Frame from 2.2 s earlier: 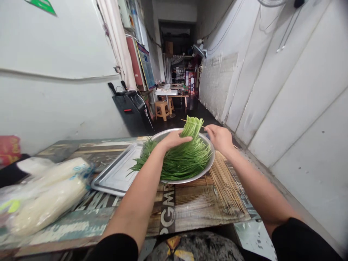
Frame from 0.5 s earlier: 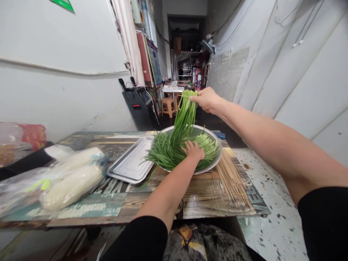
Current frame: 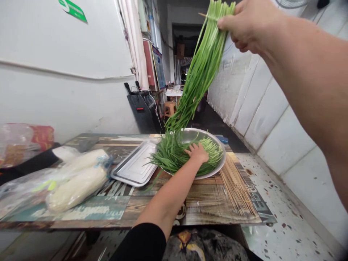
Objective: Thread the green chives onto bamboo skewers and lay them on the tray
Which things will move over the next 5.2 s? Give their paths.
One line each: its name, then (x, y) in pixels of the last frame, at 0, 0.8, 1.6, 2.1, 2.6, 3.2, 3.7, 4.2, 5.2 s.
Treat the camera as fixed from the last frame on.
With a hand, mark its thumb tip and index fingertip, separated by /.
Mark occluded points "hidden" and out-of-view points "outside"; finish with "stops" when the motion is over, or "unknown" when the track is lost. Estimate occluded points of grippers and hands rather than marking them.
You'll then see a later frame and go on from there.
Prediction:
skewered bunch of green chives: (202, 64) (213, 110) (179, 117) (115, 154) (134, 160) (137, 161) (129, 158) (126, 141) (134, 141)
right hand: (218, 27)/(232, 26) (237, 82)/(241, 82) (215, 107)/(216, 110) (142, 141)/(139, 139) (135, 145)/(139, 144) (147, 162)/(144, 166) (154, 209)/(153, 214) (167, 208)/(165, 215) (176, 203)/(171, 206)

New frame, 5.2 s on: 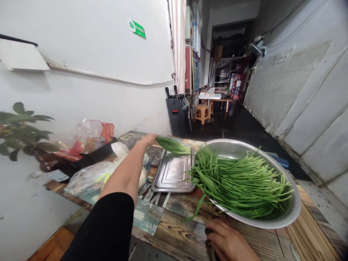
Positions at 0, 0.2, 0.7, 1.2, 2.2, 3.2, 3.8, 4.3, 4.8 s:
bamboo skewer: hidden hidden hidden hidden hidden hidden (321, 238) (316, 244) (314, 252)
left hand: (156, 140)/(158, 139) (156, 148)/(160, 139) (151, 141)/(147, 136) (252, 180)/(247, 163) (274, 197)/(273, 197) (256, 183)/(253, 183) (260, 184)/(260, 183) (263, 179)/(265, 180) (271, 180)/(272, 181)
right hand: (216, 244)/(208, 244) (217, 242)/(209, 244) (309, 252)/(295, 236) (322, 235)/(318, 238) (317, 230)/(319, 231) (326, 232)/(326, 234) (308, 214)/(299, 204) (302, 215)/(291, 203) (292, 212)/(279, 198)

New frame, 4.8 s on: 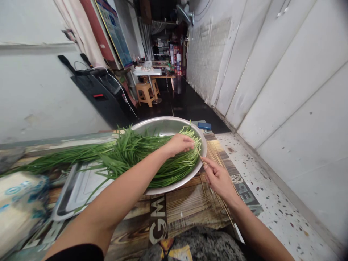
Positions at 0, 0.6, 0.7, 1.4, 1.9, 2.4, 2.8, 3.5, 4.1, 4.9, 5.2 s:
bamboo skewer: (215, 186) (215, 186) (215, 186) (215, 186) (216, 188) (215, 187) (215, 187) (214, 181) (217, 192) stops
green chive stalk: hidden hidden hidden hidden hidden hidden hidden (190, 157) (195, 163) stops
left hand: (194, 145)/(195, 145) (193, 145)/(195, 144) (194, 145)/(195, 145) (193, 144)/(195, 145) (194, 145)/(196, 145) (194, 145)/(196, 145) (194, 146)/(196, 144) (200, 154)/(202, 153) (190, 149)/(192, 149) (193, 145)/(196, 144) (193, 145)/(196, 143)
right hand: (202, 166)/(199, 158) (204, 166)/(200, 157) (205, 166)/(200, 158) (204, 166)/(200, 158) (205, 165)/(200, 157) (205, 166)/(200, 157) (205, 166)/(201, 158) (204, 155)/(200, 154) (205, 164)/(202, 163) stops

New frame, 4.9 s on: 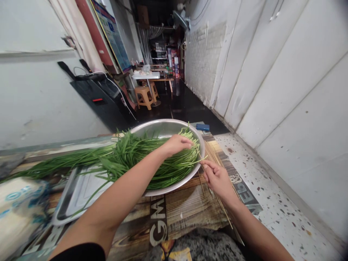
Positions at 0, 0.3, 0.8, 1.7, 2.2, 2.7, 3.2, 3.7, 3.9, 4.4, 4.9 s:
left hand: (191, 146)/(194, 145) (192, 146)/(194, 144) (192, 146)/(194, 144) (192, 146)/(194, 144) (193, 148)/(196, 146) (191, 149)/(191, 150) (186, 152)/(190, 150) (190, 146)/(191, 147) (189, 145)/(191, 145) (193, 141)/(195, 143) (193, 142)/(196, 144)

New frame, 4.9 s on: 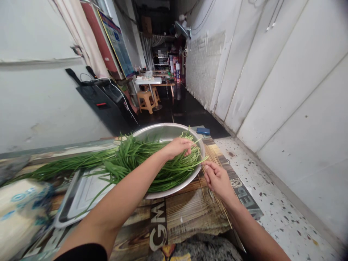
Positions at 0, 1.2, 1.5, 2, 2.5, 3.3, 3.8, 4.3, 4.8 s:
left hand: (194, 146)/(196, 147) (194, 147)/(197, 148) (194, 147)/(197, 148) (193, 147)/(197, 147) (191, 148)/(197, 149) (190, 153)/(190, 150) (176, 152)/(178, 154) (190, 147)/(191, 146) (193, 145)/(192, 147)

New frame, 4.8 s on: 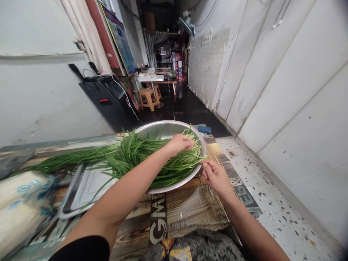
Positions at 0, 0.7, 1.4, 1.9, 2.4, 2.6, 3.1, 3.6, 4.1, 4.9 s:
green chive stalk: (192, 142) (192, 142) (192, 142) (193, 142) (193, 142) (193, 142) (193, 142) (196, 144) (198, 155) hidden
left hand: (194, 143)/(193, 145) (194, 143)/(194, 144) (194, 143)/(194, 144) (194, 142)/(194, 144) (194, 143)/(194, 144) (194, 143)/(194, 143) (195, 143)/(195, 144) (196, 146)/(196, 144) (199, 154)/(202, 153) (193, 147)/(192, 148)

